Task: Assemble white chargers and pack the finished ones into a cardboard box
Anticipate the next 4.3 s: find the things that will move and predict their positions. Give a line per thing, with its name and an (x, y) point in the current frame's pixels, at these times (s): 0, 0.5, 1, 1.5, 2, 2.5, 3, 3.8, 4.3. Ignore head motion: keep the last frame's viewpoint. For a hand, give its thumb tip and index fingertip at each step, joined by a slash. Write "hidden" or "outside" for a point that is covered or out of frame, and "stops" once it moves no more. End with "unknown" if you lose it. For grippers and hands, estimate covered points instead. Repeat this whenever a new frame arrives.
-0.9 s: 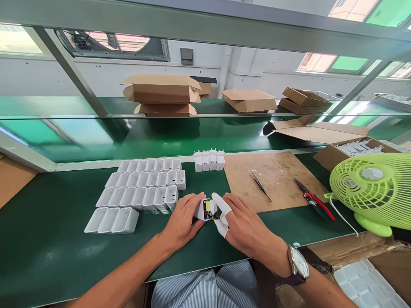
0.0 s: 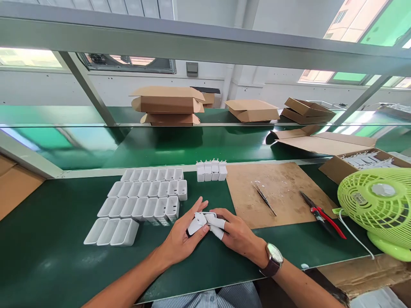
white charger casing: (200, 222) (201, 224) (201, 222) (209, 221) (208, 226) (210, 221) (213, 221) (210, 228) (212, 231)
left hand: (204, 227)/(200, 198) (203, 226)/(204, 210) (202, 223)/(203, 210) (209, 237)/(199, 205) (210, 243)/(201, 210) (215, 252)/(197, 200) (213, 254)/(197, 199) (211, 244)/(201, 207) (212, 245)/(200, 210)
right hand: (215, 225)/(208, 221) (218, 226)/(211, 222) (217, 228)/(208, 222) (217, 218)/(211, 216) (212, 221)/(204, 219) (219, 227)/(214, 217) (224, 231)/(214, 226) (220, 227)/(216, 224) (217, 229)/(209, 225)

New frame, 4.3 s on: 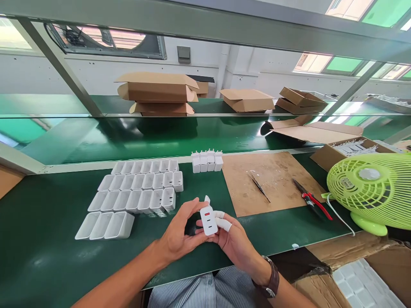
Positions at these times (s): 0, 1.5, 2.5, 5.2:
white charger casing: (209, 220) (216, 216) (211, 214) (188, 165)
left hand: (209, 233)/(196, 199) (207, 222)/(214, 214) (212, 219)/(213, 219) unknown
right hand: (214, 218)/(206, 214) (212, 225)/(216, 192) (209, 227)/(212, 194) (252, 155)/(253, 149)

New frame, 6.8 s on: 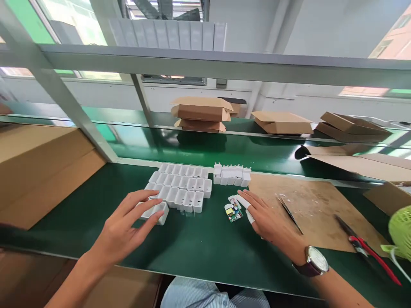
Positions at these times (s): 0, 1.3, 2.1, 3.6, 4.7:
white charger casing: (161, 213) (211, 218) (229, 223) stops
circuit board with plug cap: (233, 210) (236, 225) (255, 215) (236, 217) (236, 218)
left hand: (157, 210)/(163, 204) (212, 226)/(212, 226) (231, 237)/(231, 224) (228, 225)/(232, 203) (228, 225)/(232, 204)
right hand: (259, 215)/(236, 200) (246, 229)/(234, 215) (265, 227)/(259, 206) (258, 236)/(240, 222) (258, 237)/(238, 225)

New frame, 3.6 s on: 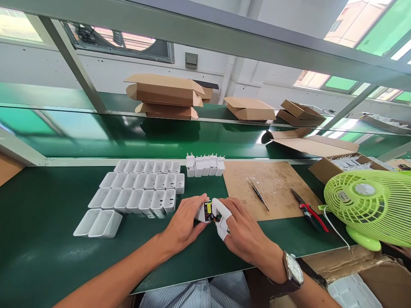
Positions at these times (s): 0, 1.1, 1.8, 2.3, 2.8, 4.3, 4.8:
white charger casing: (202, 212) (203, 213) (206, 217) (208, 213) (209, 212) (206, 216) (208, 219)
left hand: (204, 219)/(206, 196) (204, 219)/(206, 198) (206, 227)/(210, 200) (202, 219)/(204, 192) (210, 229)/(200, 190) (203, 216)/(200, 194) (214, 236)/(204, 198)
right hand: (232, 224)/(215, 214) (232, 226)/(213, 219) (225, 223)/(213, 206) (219, 220)/(212, 215) (219, 218)/(214, 216) (216, 224)/(210, 218) (217, 215)/(207, 215)

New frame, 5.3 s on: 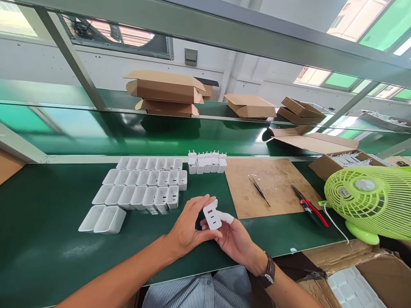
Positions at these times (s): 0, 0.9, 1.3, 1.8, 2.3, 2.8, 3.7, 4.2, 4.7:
white charger casing: (213, 216) (216, 216) (216, 216) (220, 215) (212, 220) (214, 219) hidden hidden (245, 156)
left hand: (218, 237)/(209, 195) (216, 234)/(211, 199) (216, 235)/(212, 198) (212, 222)/(222, 206) (220, 230)/(218, 207) (221, 232)/(218, 215) (237, 224)/(237, 219) unknown
right hand: (217, 213)/(208, 215) (220, 215)/(207, 209) (221, 215)/(209, 208) (221, 222)/(224, 201) (208, 229)/(208, 206) (218, 230)/(213, 213) unknown

